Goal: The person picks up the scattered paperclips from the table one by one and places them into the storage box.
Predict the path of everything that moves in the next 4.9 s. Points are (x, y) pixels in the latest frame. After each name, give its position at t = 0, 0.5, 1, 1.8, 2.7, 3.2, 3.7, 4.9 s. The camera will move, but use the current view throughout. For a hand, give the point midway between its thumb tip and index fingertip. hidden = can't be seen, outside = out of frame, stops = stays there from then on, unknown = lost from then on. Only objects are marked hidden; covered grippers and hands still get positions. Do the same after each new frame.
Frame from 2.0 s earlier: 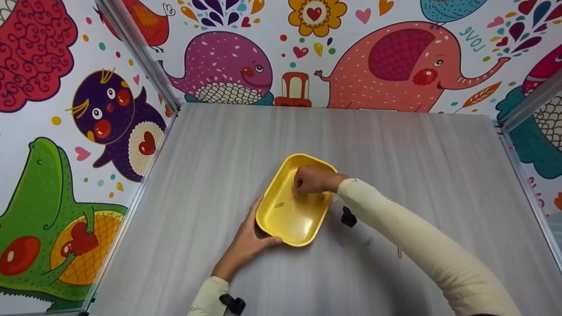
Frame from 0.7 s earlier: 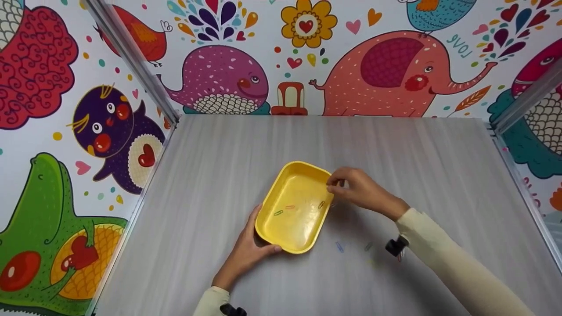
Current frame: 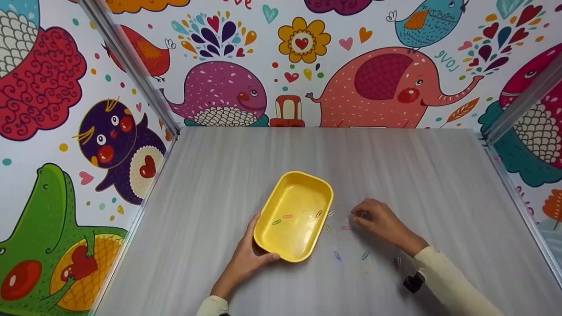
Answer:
blue paperclip: (352, 220) (352, 222) (351, 222) (353, 220) (346, 211) (345, 211) (345, 212) (350, 206)

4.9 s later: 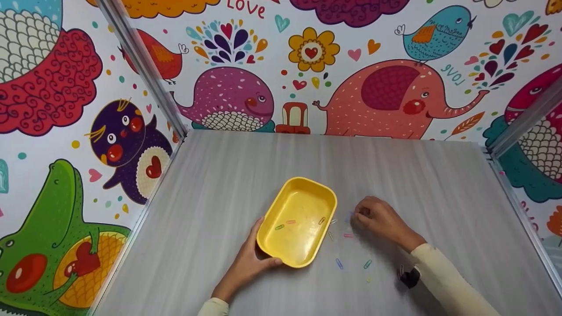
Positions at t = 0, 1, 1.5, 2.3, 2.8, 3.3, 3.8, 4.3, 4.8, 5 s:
blue paperclip: (353, 214) (326, 211) (316, 214) (306, 222) (299, 227) (294, 231) stops
right hand: (354, 220) (326, 218) (319, 221) (307, 227) (300, 233) (296, 236) (301, 222) (324, 212) (351, 216) (353, 220)

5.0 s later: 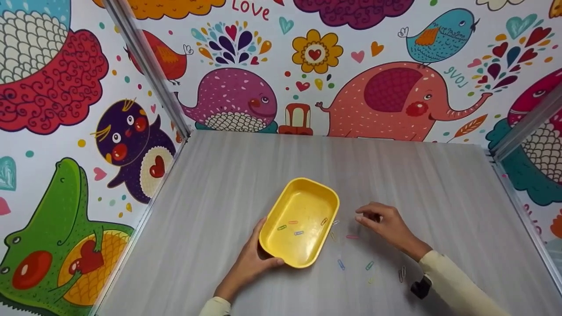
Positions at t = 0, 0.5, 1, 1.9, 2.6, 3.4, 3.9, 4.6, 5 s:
pink paperclip: (352, 236) (352, 236) (352, 236) (350, 236) (351, 238) (348, 238) (348, 237) (357, 221) (346, 221)
right hand: (355, 221) (354, 233) (353, 241) (354, 243) (354, 243) (353, 246) (351, 244) (355, 228) (345, 227)

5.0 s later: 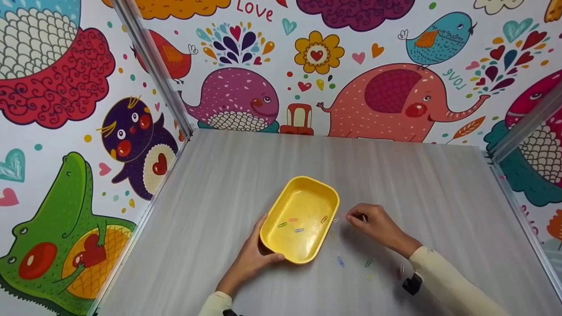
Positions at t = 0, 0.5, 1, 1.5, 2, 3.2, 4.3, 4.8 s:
pink paperclip: (346, 218) (334, 217) (327, 214) (321, 216) (313, 220) (313, 235) stops
right hand: (345, 224) (334, 223) (328, 221) (320, 222) (315, 226) (314, 219) (338, 216) (335, 223)

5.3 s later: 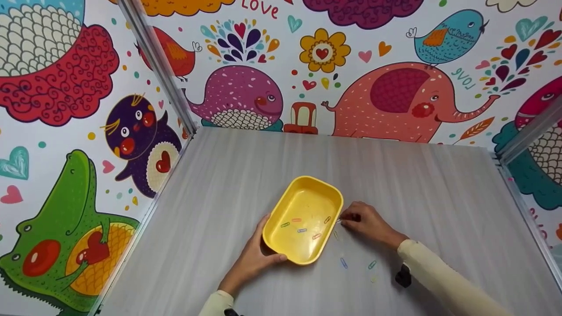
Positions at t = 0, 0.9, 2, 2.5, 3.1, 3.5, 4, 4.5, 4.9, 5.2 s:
white paperclip: (339, 221) (339, 221) (350, 208) (345, 211) (335, 214) (328, 217) (321, 219) (317, 220) (311, 221) (306, 228)
right hand: (339, 225) (339, 226) (352, 214) (347, 217) (335, 220) (330, 222) (324, 224) (319, 225) (314, 226) (307, 231)

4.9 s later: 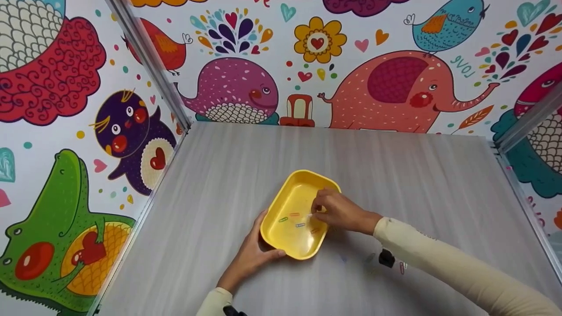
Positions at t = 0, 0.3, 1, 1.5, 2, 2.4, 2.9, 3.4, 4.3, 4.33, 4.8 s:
white paperclip: (309, 216) (304, 222) (300, 228) stops
right hand: (312, 220) (305, 226) (301, 226) (311, 218) (323, 221) (330, 225) (336, 235) stops

